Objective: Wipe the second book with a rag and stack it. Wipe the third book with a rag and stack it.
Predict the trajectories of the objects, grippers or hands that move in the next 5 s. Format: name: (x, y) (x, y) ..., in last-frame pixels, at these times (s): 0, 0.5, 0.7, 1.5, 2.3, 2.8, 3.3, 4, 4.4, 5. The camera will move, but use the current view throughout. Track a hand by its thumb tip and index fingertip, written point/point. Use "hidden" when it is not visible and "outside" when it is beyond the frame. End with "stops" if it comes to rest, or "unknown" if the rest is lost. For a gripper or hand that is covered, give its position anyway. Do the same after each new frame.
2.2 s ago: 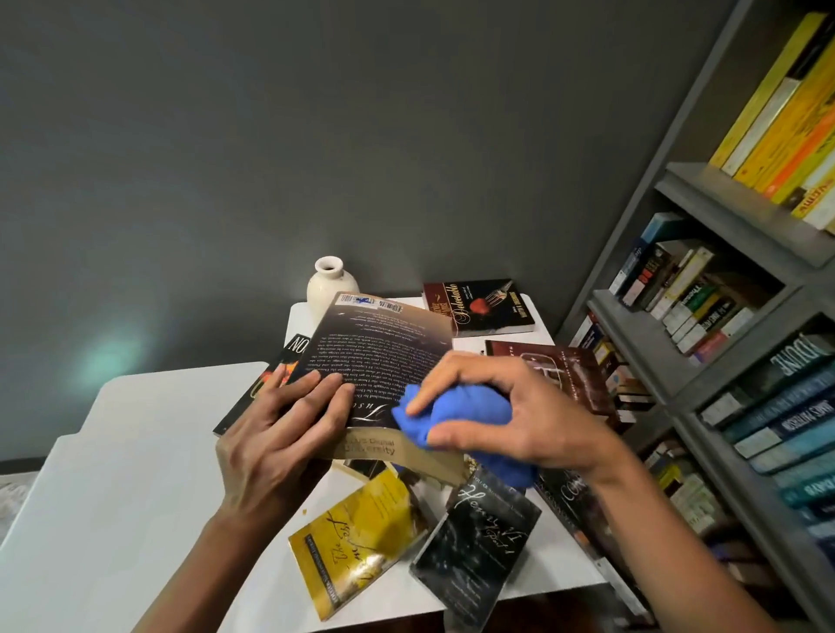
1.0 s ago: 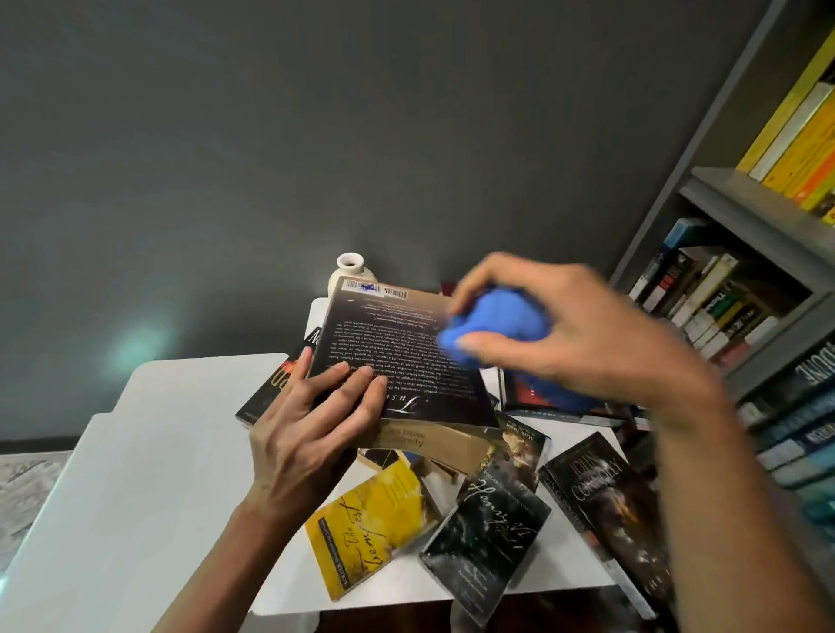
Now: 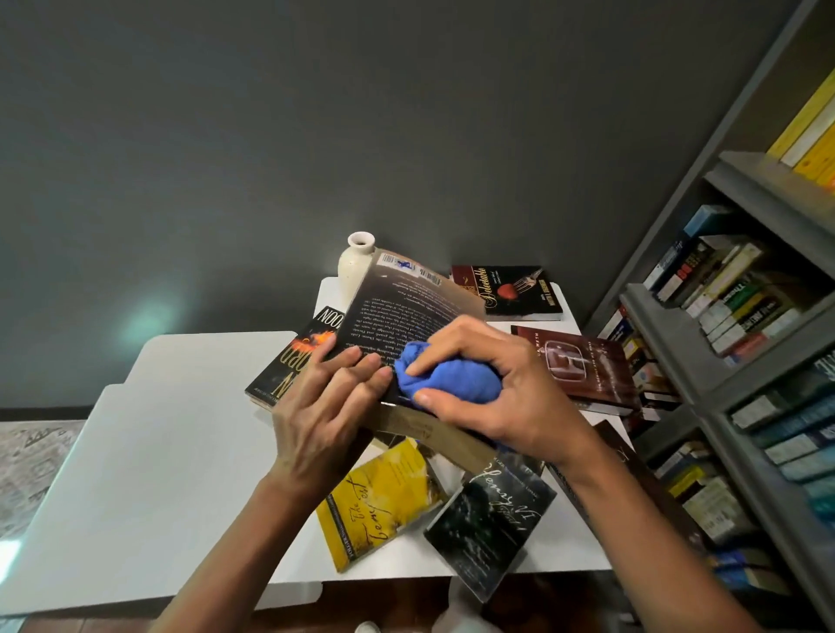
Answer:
brown and black book titled Fuse: (411, 346) (422, 351) (415, 346) (443, 350) (510, 255) (510, 279) stops
blue rag: (450, 378) (562, 392) (551, 427) (508, 375) (584, 318) (572, 324) (595, 329) (591, 323) (588, 324) (549, 313)
left hand: (387, 377)/(383, 361) (390, 337)/(338, 338) (342, 320)/(331, 344) (366, 336)/(382, 367) (465, 255)/(467, 267) (477, 290)/(478, 297) (482, 319)/(453, 289) (463, 317)/(463, 290) (468, 315)/(463, 294) (408, 328)/(399, 319)
right hand: (417, 393)/(415, 372) (550, 337)/(549, 343) (544, 357)/(542, 376) (495, 360)/(507, 354) (566, 275)/(559, 288) (552, 288)/(549, 301) (560, 316)/(571, 310) (556, 311)/(567, 306) (556, 312)/(566, 308) (525, 293)/(538, 295)

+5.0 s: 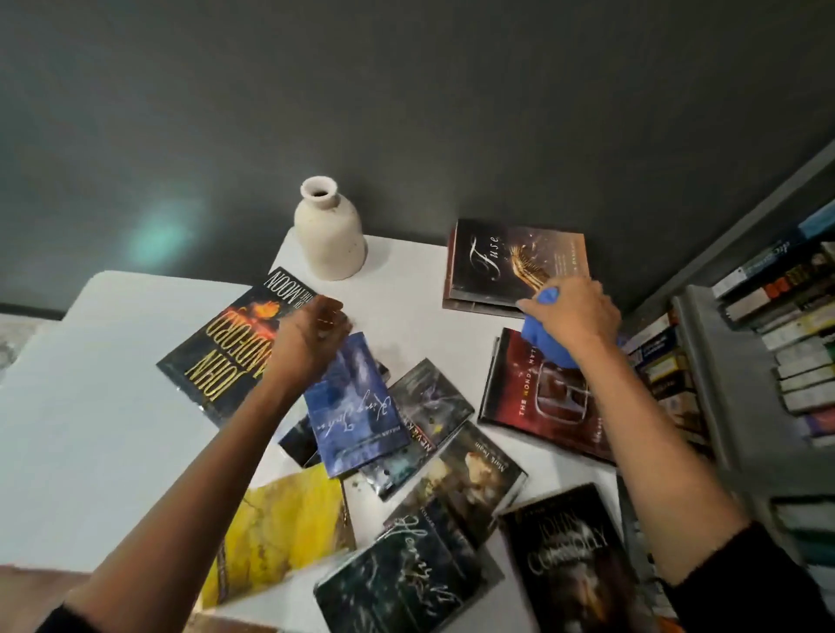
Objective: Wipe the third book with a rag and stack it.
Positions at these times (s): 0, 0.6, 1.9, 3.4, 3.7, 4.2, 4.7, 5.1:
blue rag: (548, 332) (399, 326) (359, 322) (433, 431) (479, 395) (467, 399) (518, 348) (474, 350)
black John Sandford book, Dark of the Moon: (237, 343) (237, 343) (212, 309) (392, 374) (392, 373) (391, 381) (411, 382) (404, 382)
left hand: (347, 326)/(341, 309) (178, 393)/(199, 426) (90, 328)/(129, 322) (278, 361)/(308, 357) (283, 356)/(309, 356) (281, 355)/(308, 347) (286, 351)/(313, 338) (284, 351)/(316, 336)
right hand: (520, 298)/(540, 303) (348, 314)/(367, 308) (304, 302)/(327, 304) (412, 440)/(431, 392) (450, 400)/(479, 359) (447, 398)/(468, 370) (486, 349)/(516, 319) (449, 360)/(469, 317)

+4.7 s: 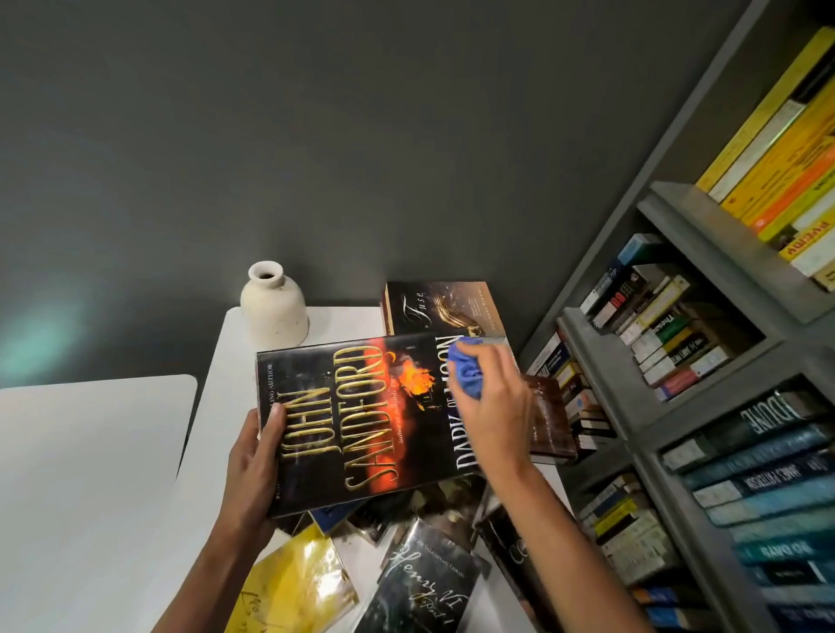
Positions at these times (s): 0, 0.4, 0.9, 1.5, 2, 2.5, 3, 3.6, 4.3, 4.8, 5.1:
blue rag: (467, 369) (436, 378) (458, 357) (383, 394) (383, 417) (403, 414) (410, 377) (341, 395) (385, 429) (353, 405) (327, 452)
left hand: (282, 412)/(297, 399) (293, 407)/(300, 397) (294, 404)/(299, 403) (300, 403)/(312, 397) (291, 400)/(305, 398) (296, 407)/(309, 402) (296, 407)/(305, 401) (294, 401)/(309, 399) (287, 401)/(301, 397) (295, 396)/(309, 395) (294, 394)/(310, 397)
right hand: (445, 375)/(461, 348) (418, 390)/(427, 354) (437, 356)/(449, 329) (367, 407)/(371, 367) (370, 434)/(368, 391) (388, 419)/(390, 379) (394, 370)/(400, 337) (331, 410)/(319, 371) (379, 432)/(364, 411) (341, 406)/(324, 382) (329, 456)/(304, 437)

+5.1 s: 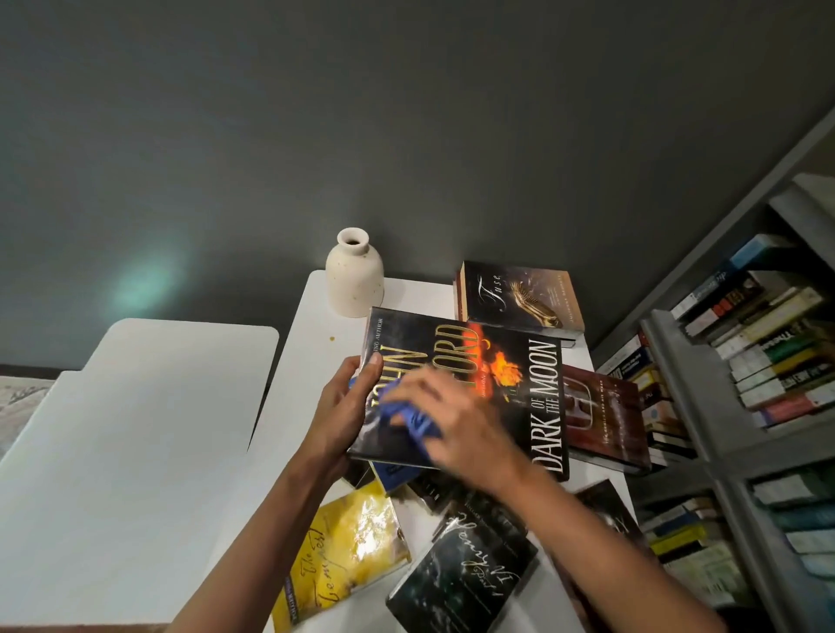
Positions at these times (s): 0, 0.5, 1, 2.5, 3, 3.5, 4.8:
blue rag: (407, 415) (476, 347) (426, 332) (522, 384) (421, 367) (378, 403) (359, 373)
black John Sandford book, Dark of the Moon: (461, 392) (460, 399) (465, 417) (419, 379) (428, 383) (422, 368) (431, 390)
left hand: (380, 356)/(392, 361) (381, 363)/(389, 363) (391, 374)/(398, 367) (362, 381)/(360, 357) (364, 351)/(385, 351) (344, 339)/(371, 349) (346, 363)/(382, 371)
right hand: (408, 419)/(387, 397) (456, 335)/(465, 318) (411, 331)/(416, 311) (508, 357)/(523, 348) (403, 355)/(418, 343) (357, 401)/(372, 383) (337, 379)/(354, 353)

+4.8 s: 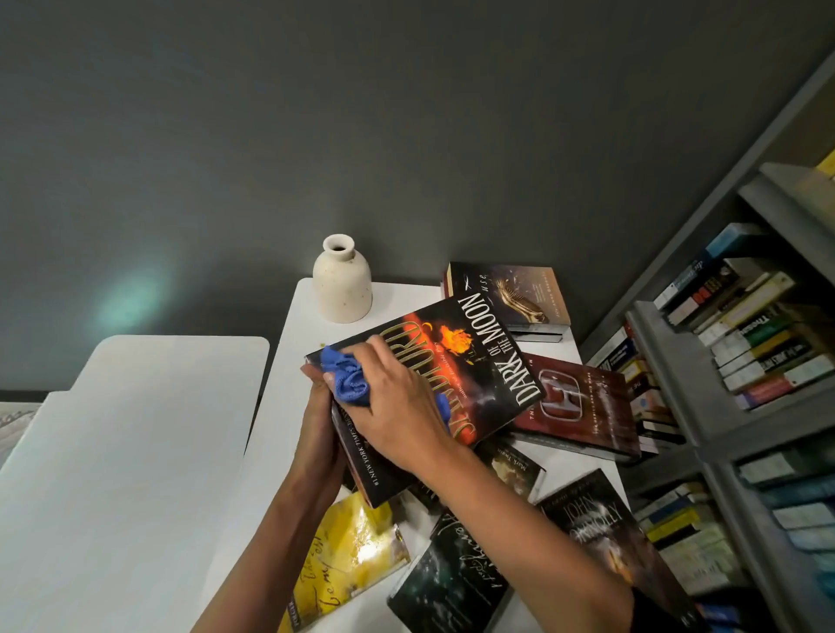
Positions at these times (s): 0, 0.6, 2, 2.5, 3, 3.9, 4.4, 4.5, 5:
blue rag: (348, 376) (579, 342) (548, 412) (466, 336) (520, 357) (505, 379) (506, 348) (491, 340) (456, 351)
black John Sandford book, Dark of the Moon: (420, 389) (397, 371) (411, 378) (434, 401) (418, 399) (416, 391) (417, 370) stops
left hand: (335, 367)/(371, 373) (311, 349)/(351, 351) (332, 346)/(336, 376) (390, 347)/(381, 372) (336, 340)/(353, 372) (320, 344)/(353, 371) (321, 331)/(356, 352) (324, 324)/(359, 346) (329, 327)/(362, 355)
right hand: (326, 383)/(342, 357) (546, 297)/(553, 310) (509, 361)/(513, 378) (419, 282)/(452, 305) (478, 321)/(501, 334) (488, 363)/(496, 351) (490, 316)/(506, 313) (477, 320)/(496, 311) (441, 338)/(456, 323)

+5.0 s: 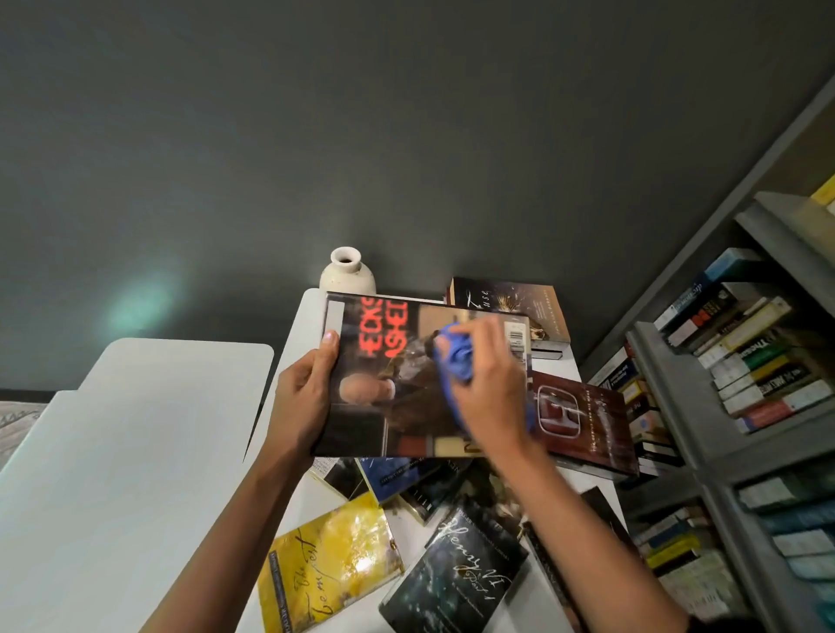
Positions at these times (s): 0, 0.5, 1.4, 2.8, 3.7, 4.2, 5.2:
blue rag: (455, 362) (411, 380) (377, 339) (364, 425) (509, 398) (499, 396) (346, 419)
black John Sandford book, Dark of the Moon: (423, 378) (438, 389) (435, 411) (417, 382) (389, 369) (390, 375) (409, 373)
left hand: (334, 333)/(365, 362) (351, 337)/(374, 369) (356, 356)/(372, 382) (327, 334)/(347, 379) (293, 347)/(329, 357) (321, 337)/(335, 330) (306, 336)/(349, 344)
right hand: (441, 348)/(456, 334) (394, 362)/(404, 350) (362, 317)/(374, 309) (344, 409)/(351, 392) (494, 336)/(499, 344) (480, 349)/(501, 337) (336, 420)/(322, 378)

